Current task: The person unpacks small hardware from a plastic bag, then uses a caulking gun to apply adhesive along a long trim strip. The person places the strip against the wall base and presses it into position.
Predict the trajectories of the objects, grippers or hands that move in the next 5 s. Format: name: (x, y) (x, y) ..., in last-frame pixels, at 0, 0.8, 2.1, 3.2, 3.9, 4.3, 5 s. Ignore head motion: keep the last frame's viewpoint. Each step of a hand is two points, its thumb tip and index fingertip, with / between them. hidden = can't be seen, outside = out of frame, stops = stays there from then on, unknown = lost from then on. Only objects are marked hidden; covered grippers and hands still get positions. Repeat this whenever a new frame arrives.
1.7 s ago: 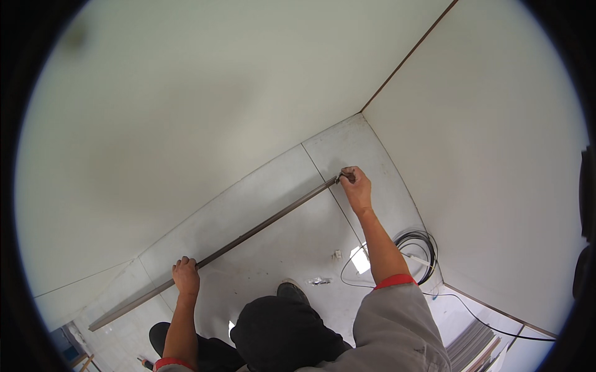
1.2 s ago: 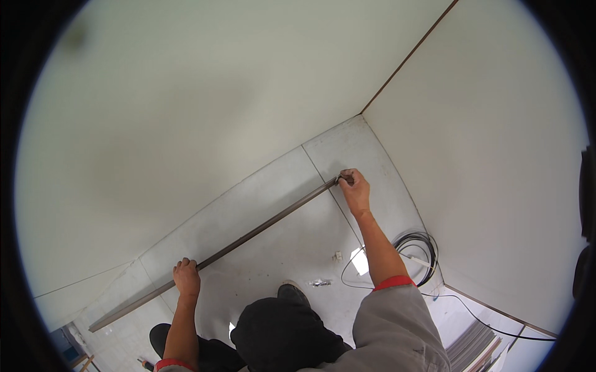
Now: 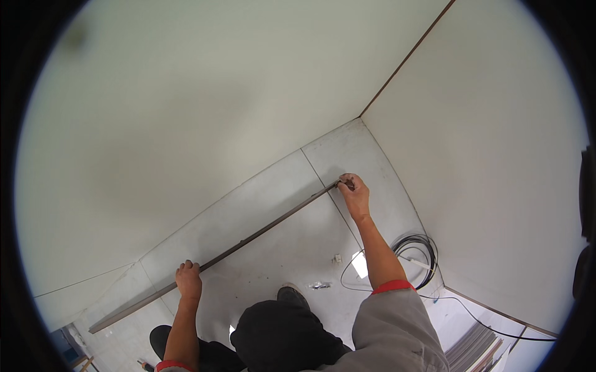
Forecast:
long dark metal trim strip: (244, 243) (246, 241) (246, 241) (246, 242) (246, 227) (256, 217) (262, 215)
small dark trim connector: (347, 183) (348, 182) (346, 182) (351, 181) (358, 201) (364, 206) (363, 208)
left hand: (195, 272)/(196, 271) (195, 270)/(196, 271) (198, 270)/(196, 271) (200, 269)/(200, 270) (213, 258)/(213, 258) (226, 250)/(227, 249) (233, 246)/(234, 245)
right hand: (341, 184)/(342, 179) (340, 184)/(342, 177) (341, 183)/(341, 176) (343, 184)/(347, 171) (349, 203)/(356, 191) (355, 209)/(362, 195) (355, 211)/(362, 197)

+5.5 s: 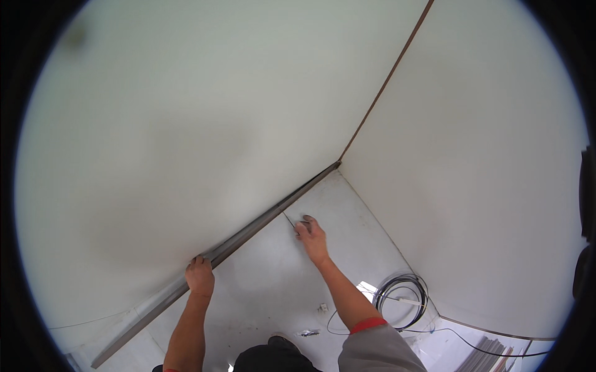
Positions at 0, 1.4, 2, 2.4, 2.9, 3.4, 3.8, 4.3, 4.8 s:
long dark metal trim strip: (233, 243) (197, 287) (192, 284) (188, 283) (192, 282) (205, 274) (220, 270) (229, 264) (233, 263)
left hand: (205, 267)/(206, 267) (182, 295)/(190, 297) (182, 288)/(187, 287) (178, 283)/(184, 286) (180, 284)/(186, 284) (177, 288)/(185, 287) (171, 301)/(170, 294) (173, 301)/(172, 294) (174, 298)/(175, 292)
right hand: (296, 224)/(300, 219) (314, 225)/(321, 218) (312, 214)/(312, 213) (313, 213)/(310, 214) (311, 215)/(309, 214) (305, 232)/(303, 225) (309, 214)/(308, 209) (336, 195)/(336, 187) (341, 193)/(346, 183)

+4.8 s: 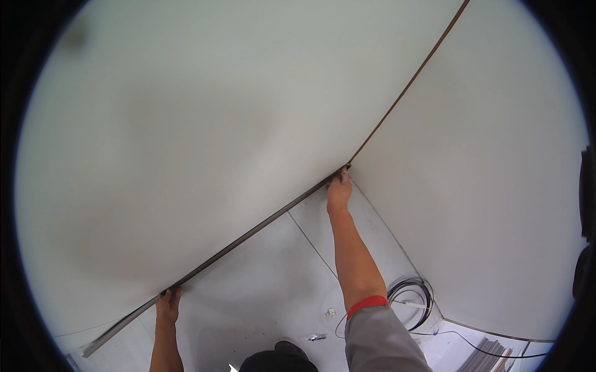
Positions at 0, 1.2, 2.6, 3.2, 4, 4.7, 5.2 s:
long dark metal trim strip: (224, 251) (219, 254) (222, 253) (221, 254) (193, 271) (144, 300) (140, 302)
left hand: (167, 289)/(168, 283) (166, 292)/(166, 285) (166, 293)/(165, 285) (166, 293)/(165, 285) (182, 276)/(181, 271) (133, 310)/(135, 307) (134, 309)/(134, 309)
right hand: (335, 177)/(341, 166) (338, 176)/(344, 167) (329, 185)/(329, 177) (334, 179)/(338, 171) (211, 269)/(213, 268) (220, 255)/(218, 249) (156, 297)/(164, 295)

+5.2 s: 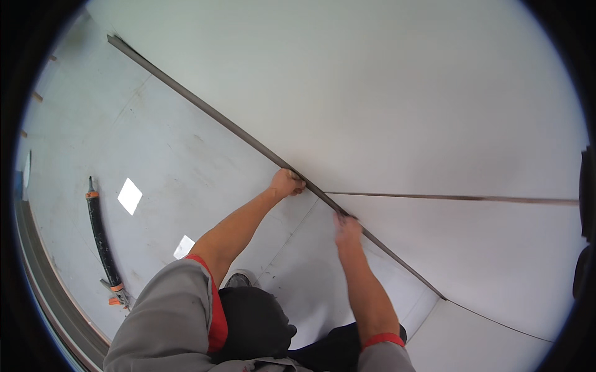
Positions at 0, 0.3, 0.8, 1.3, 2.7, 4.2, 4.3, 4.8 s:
long dark metal trim strip: (312, 187) (302, 180) (293, 177) (301, 179) (192, 97) (152, 65) (152, 65) (162, 74)
left hand: (304, 184)/(305, 185) (286, 172)/(283, 174) (270, 161)/(271, 163) (286, 171)/(288, 172) (190, 205)/(182, 193) (97, 301)/(90, 308) (88, 283)/(77, 284) (104, 236)/(95, 223)
right hand: (336, 212)/(337, 217) (328, 193)/(322, 191) (315, 194)/(318, 185) (354, 218)/(356, 210) (258, 183)/(260, 170) (207, 160)/(214, 151) (191, 147)/(199, 138) (198, 118)/(205, 121)

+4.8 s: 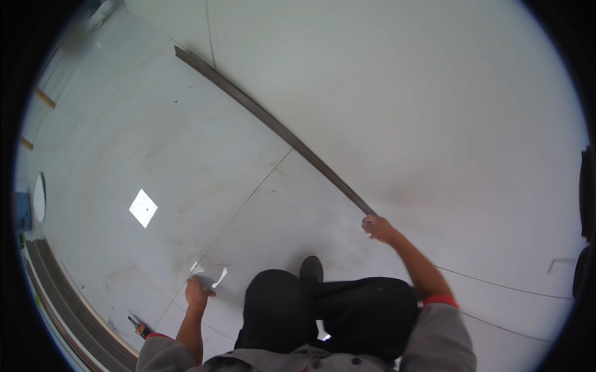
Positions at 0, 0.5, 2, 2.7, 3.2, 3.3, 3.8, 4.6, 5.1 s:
long dark metal trim strip: (312, 158) (314, 169) (306, 157) (268, 121) (259, 113) (257, 114) (257, 112) (262, 116) (261, 115)
left hand: (213, 297)/(196, 283) (211, 298)/(197, 287) (280, 130)/(283, 130) (199, 70)/(191, 70) (195, 53)/(192, 52) (193, 54)/(190, 53) (195, 56)/(191, 55) (219, 71)/(217, 72) (192, 52)/(195, 54)
right hand: (363, 227)/(362, 226) (363, 211)/(360, 204) (354, 195)/(352, 191) (295, 170)/(297, 169) (289, 170)/(298, 166) stops

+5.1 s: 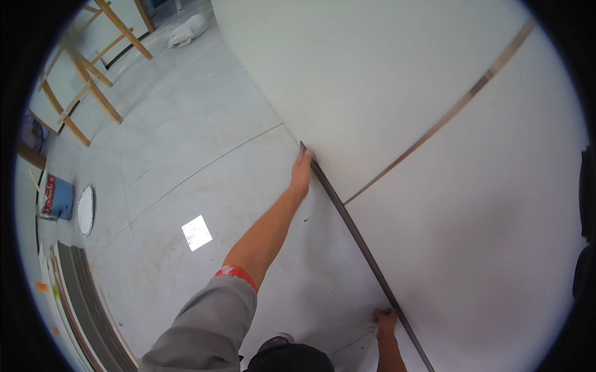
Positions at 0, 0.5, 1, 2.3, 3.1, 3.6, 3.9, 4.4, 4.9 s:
long dark metal trim strip: (368, 256) (374, 273) (365, 257) (387, 294) (389, 296) (389, 295) (390, 297) stops
left hand: (306, 154)/(306, 150) (347, 217)/(337, 202) (300, 161)/(291, 149) (340, 216)/(339, 213) (339, 204)/(336, 203) (337, 205)/(336, 207) stops
right hand: (375, 311)/(382, 311) (373, 310)/(382, 310) (372, 309)/(381, 307) (373, 336)/(377, 330) outside outside/(417, 371) outside/(417, 370) outside/(416, 369) (402, 362)/(405, 354)

